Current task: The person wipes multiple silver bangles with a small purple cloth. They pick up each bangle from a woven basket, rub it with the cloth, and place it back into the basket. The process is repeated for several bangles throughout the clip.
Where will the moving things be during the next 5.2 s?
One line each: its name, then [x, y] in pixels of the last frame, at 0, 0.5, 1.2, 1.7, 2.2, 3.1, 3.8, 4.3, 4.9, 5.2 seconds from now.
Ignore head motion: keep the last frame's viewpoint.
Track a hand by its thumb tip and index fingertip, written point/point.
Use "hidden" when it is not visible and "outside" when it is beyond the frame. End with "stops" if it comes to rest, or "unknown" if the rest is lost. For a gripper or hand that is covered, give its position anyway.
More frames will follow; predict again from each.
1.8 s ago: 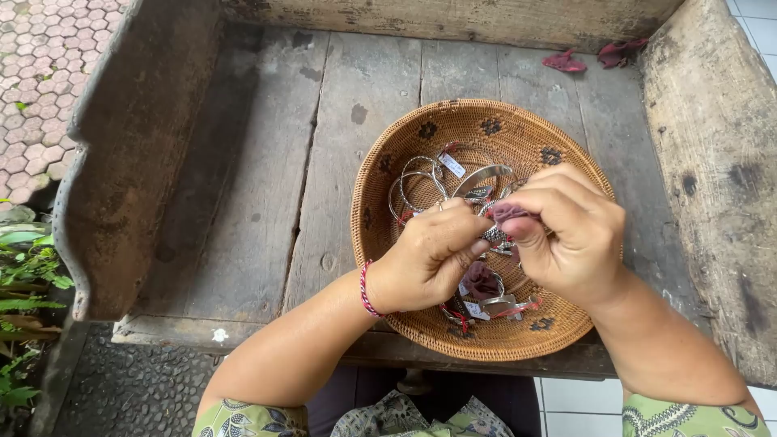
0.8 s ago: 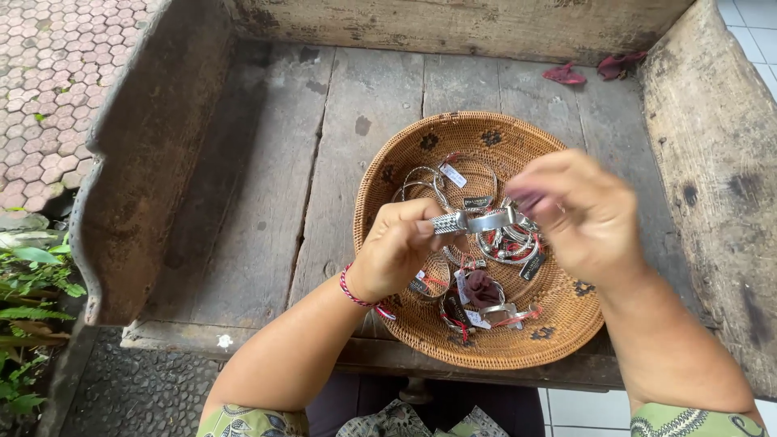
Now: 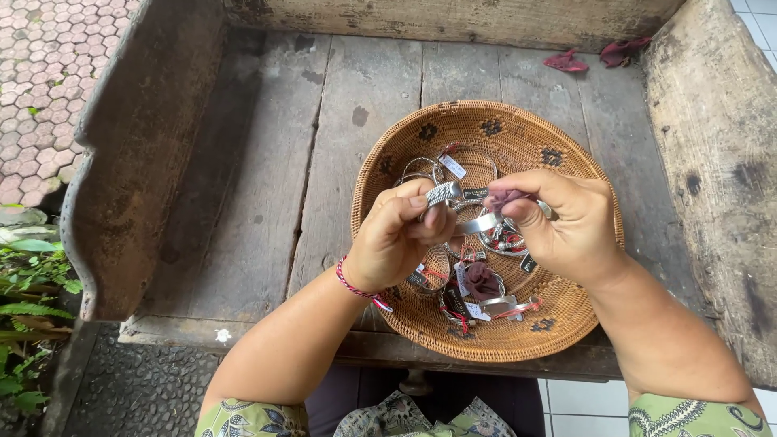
patterned silver cuff bangle: [467, 215] [492, 222] [489, 232] [493, 246] [493, 239] [493, 243] [485, 241] [479, 242] [479, 245] [462, 227]
small purple cloth: [506, 200] [535, 201] [513, 192] [486, 225] [481, 266] [477, 246] [467, 279] [464, 215] [480, 207] [451, 260]
left hand: [424, 206]/[433, 226] [446, 211]/[509, 206] [492, 293]/[495, 188] [497, 305]/[503, 195] [495, 296]/[486, 194] [494, 297]/[491, 198] [490, 302]/[484, 198] [481, 295]/[482, 192] [483, 308]/[493, 201] [475, 287]/[460, 178]
right hand: [499, 200]/[493, 188] [530, 207]/[521, 195] [503, 202]/[517, 203] [488, 210]/[521, 216] [477, 272]/[472, 257] [476, 237]/[507, 234] [479, 284]/[479, 288] [474, 226]/[517, 238] [497, 215]/[506, 213] [458, 256]/[463, 260]

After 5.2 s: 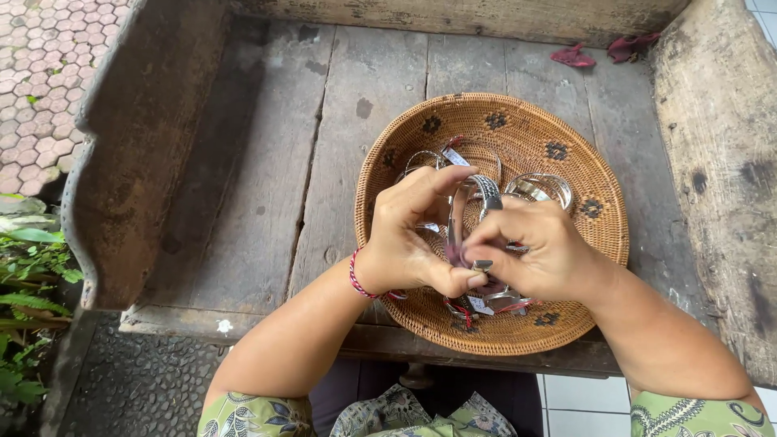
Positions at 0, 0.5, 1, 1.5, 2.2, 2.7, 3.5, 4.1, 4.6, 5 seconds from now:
patterned silver cuff bangle: [471, 221] [486, 237] [460, 199] [469, 194] [470, 194] [491, 197] [461, 192] [460, 202] [461, 195] [474, 216]
small purple cloth: [459, 254] [490, 199] [493, 288] [480, 259] [518, 226] [535, 194] [477, 228] [471, 231] [480, 214] [496, 218]
left hand: [483, 282]/[470, 171] [489, 299]/[500, 195] [455, 241]/[460, 155] [484, 243]/[461, 147] [486, 243]/[451, 134] [481, 235]/[493, 218] [460, 202]/[428, 239] [464, 199]/[424, 239] [462, 203]/[444, 238] [465, 218]/[464, 230]
right hand: [466, 250]/[471, 254] [499, 215]/[524, 223] [489, 284]/[491, 289] [464, 236]/[454, 247] [493, 236]/[497, 234] [514, 200]/[517, 211] [471, 238]/[466, 206] [469, 237]/[463, 215] [473, 228]/[469, 181] [501, 205]/[491, 210]

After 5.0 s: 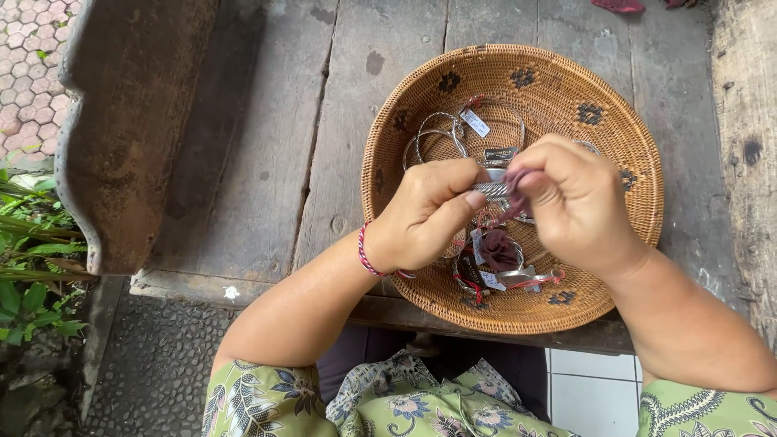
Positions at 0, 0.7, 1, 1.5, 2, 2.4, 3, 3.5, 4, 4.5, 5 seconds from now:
patterned silver cuff bangle: [492, 187] [500, 172] [485, 158] [482, 159] [488, 170] [515, 171] [510, 174] [502, 176] [483, 171] [516, 164] [502, 164]
small purple cloth: [516, 189] [526, 157] [507, 180] [506, 182] [515, 183] [554, 147] [546, 156] [533, 171] [507, 181] [559, 152] [514, 182]
left hand: [481, 190]/[479, 202] [492, 200]/[485, 205] [490, 195]/[476, 205] [490, 198]/[477, 206] [493, 200]/[482, 211] [494, 199]/[497, 191] [498, 199]/[474, 210] [498, 201]/[469, 214] [502, 197]/[468, 211] [493, 194]/[501, 187] [493, 190]/[483, 200]
right hand: [523, 176]/[510, 180] [534, 153]/[525, 154] [506, 186]/[498, 159] [502, 183]/[496, 160] [518, 193]/[501, 168] [566, 140]/[534, 150] [562, 145]/[535, 136] [549, 172]/[523, 156] [506, 186]/[496, 164] [577, 152]/[551, 129] [517, 186]/[510, 161]

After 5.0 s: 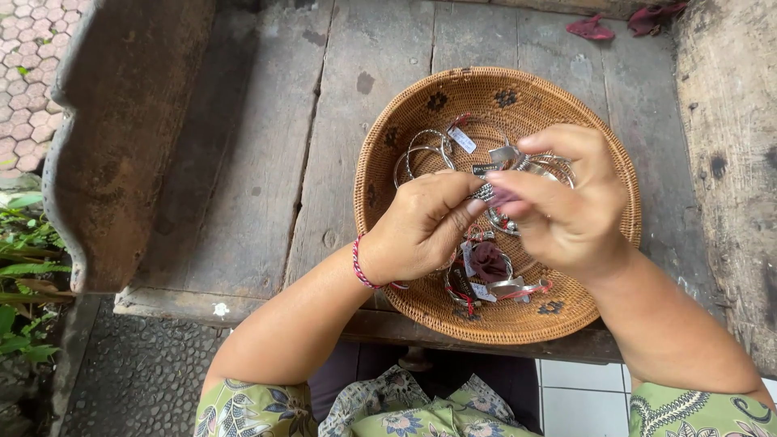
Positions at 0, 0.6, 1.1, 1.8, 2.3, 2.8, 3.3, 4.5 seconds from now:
patterned silver cuff bangle: [490, 180] [498, 189] [505, 191] [504, 185] [493, 179] [491, 178] [488, 179] [515, 182]
small purple cloth: [503, 197] [510, 178] [528, 177] [529, 170] [499, 196] [508, 189] [497, 197] [566, 135]
left hand: [483, 205]/[473, 214] [489, 215]/[478, 222] [487, 221]/[489, 216] [478, 203]/[483, 208] [480, 206]/[487, 205] [483, 207]/[488, 208] [481, 205]/[492, 208] [475, 200]/[483, 205]
right hand: [505, 200]/[498, 177] [524, 177]/[496, 167] [539, 179]/[516, 182] [532, 169]/[514, 147] [500, 209]/[491, 181] [500, 196]/[492, 174] [495, 210]/[488, 177] [595, 128]/[556, 124]

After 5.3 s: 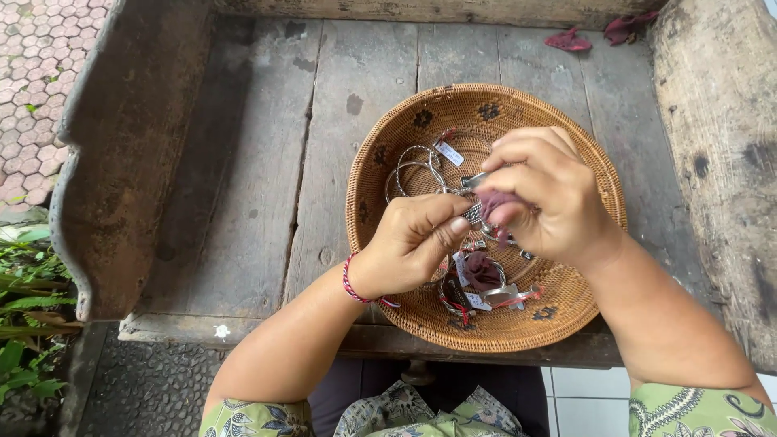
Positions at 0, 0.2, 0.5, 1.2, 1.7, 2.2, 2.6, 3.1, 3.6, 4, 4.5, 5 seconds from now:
patterned silver cuff bangle: [475, 204] [493, 207] [503, 201] [471, 193] [500, 213] [469, 197] [474, 202] [472, 200] [484, 211] [475, 204] [478, 203] [464, 199]
small purple cloth: [499, 204] [523, 178] [541, 161] [480, 228] [526, 184] [489, 207] [495, 194] [491, 206] [513, 191] [497, 213] [503, 213] [482, 218]
left hand: [466, 221]/[459, 237] [466, 234]/[480, 222] [469, 226]/[473, 226] [474, 230]/[468, 238] [472, 228]/[491, 236] [467, 213]/[475, 229] [470, 217]/[477, 231] [469, 219]/[482, 227] [459, 219]/[476, 223] [465, 216]/[482, 222] [465, 214]/[480, 223] [470, 222]/[449, 243]
right hand: [493, 223]/[484, 194] [531, 183]/[510, 191] [548, 158]/[521, 176] [478, 245]/[466, 204] [535, 182]/[512, 202] [489, 217]/[477, 178] [496, 208]/[484, 171] [490, 222]/[480, 188] [518, 195]/[504, 203] [490, 229]/[490, 213] [500, 223]/[499, 213] [475, 231]/[482, 221]

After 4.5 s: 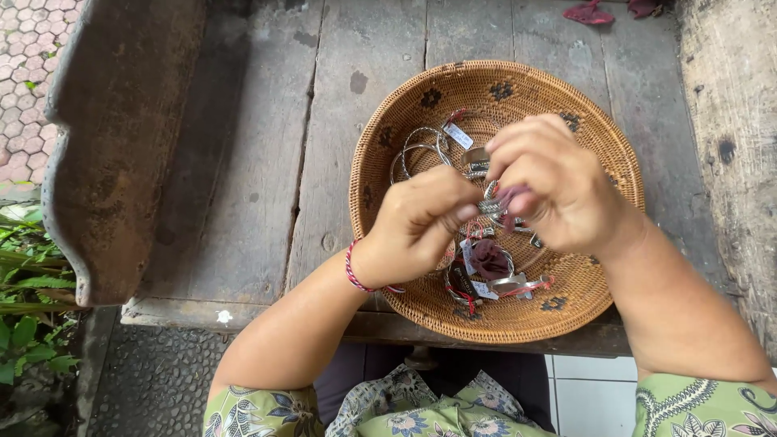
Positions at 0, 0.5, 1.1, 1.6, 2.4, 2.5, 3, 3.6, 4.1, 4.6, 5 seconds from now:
patterned silver cuff bangle: [487, 189] [472, 185] [460, 188] [492, 189] [498, 184] [480, 188] [478, 187] [471, 179] [483, 197] [482, 201] [467, 169]
small purple cloth: [514, 200] [491, 206] [487, 207] [524, 166] [535, 149] [497, 192] [501, 200] [476, 219] [515, 189] [511, 202] [483, 218]
left hand: [473, 201]/[489, 211] [478, 210]/[455, 232] [475, 211]/[443, 230] [478, 213]/[493, 191] [474, 211]/[488, 206] [478, 212]/[487, 203] [477, 213]/[490, 207] [473, 217]/[485, 223] [461, 214]/[456, 235] [470, 225]/[480, 234] [480, 222]/[488, 222]
right hand: [510, 212]/[509, 199] [484, 220]/[490, 209] [486, 219]/[472, 208] [516, 179]/[499, 172] [538, 158]/[511, 130] [504, 196]/[485, 159] [509, 215]/[486, 174] [479, 234]/[465, 198] [527, 197]/[497, 159] [492, 213]/[487, 206] [482, 220]/[463, 191]

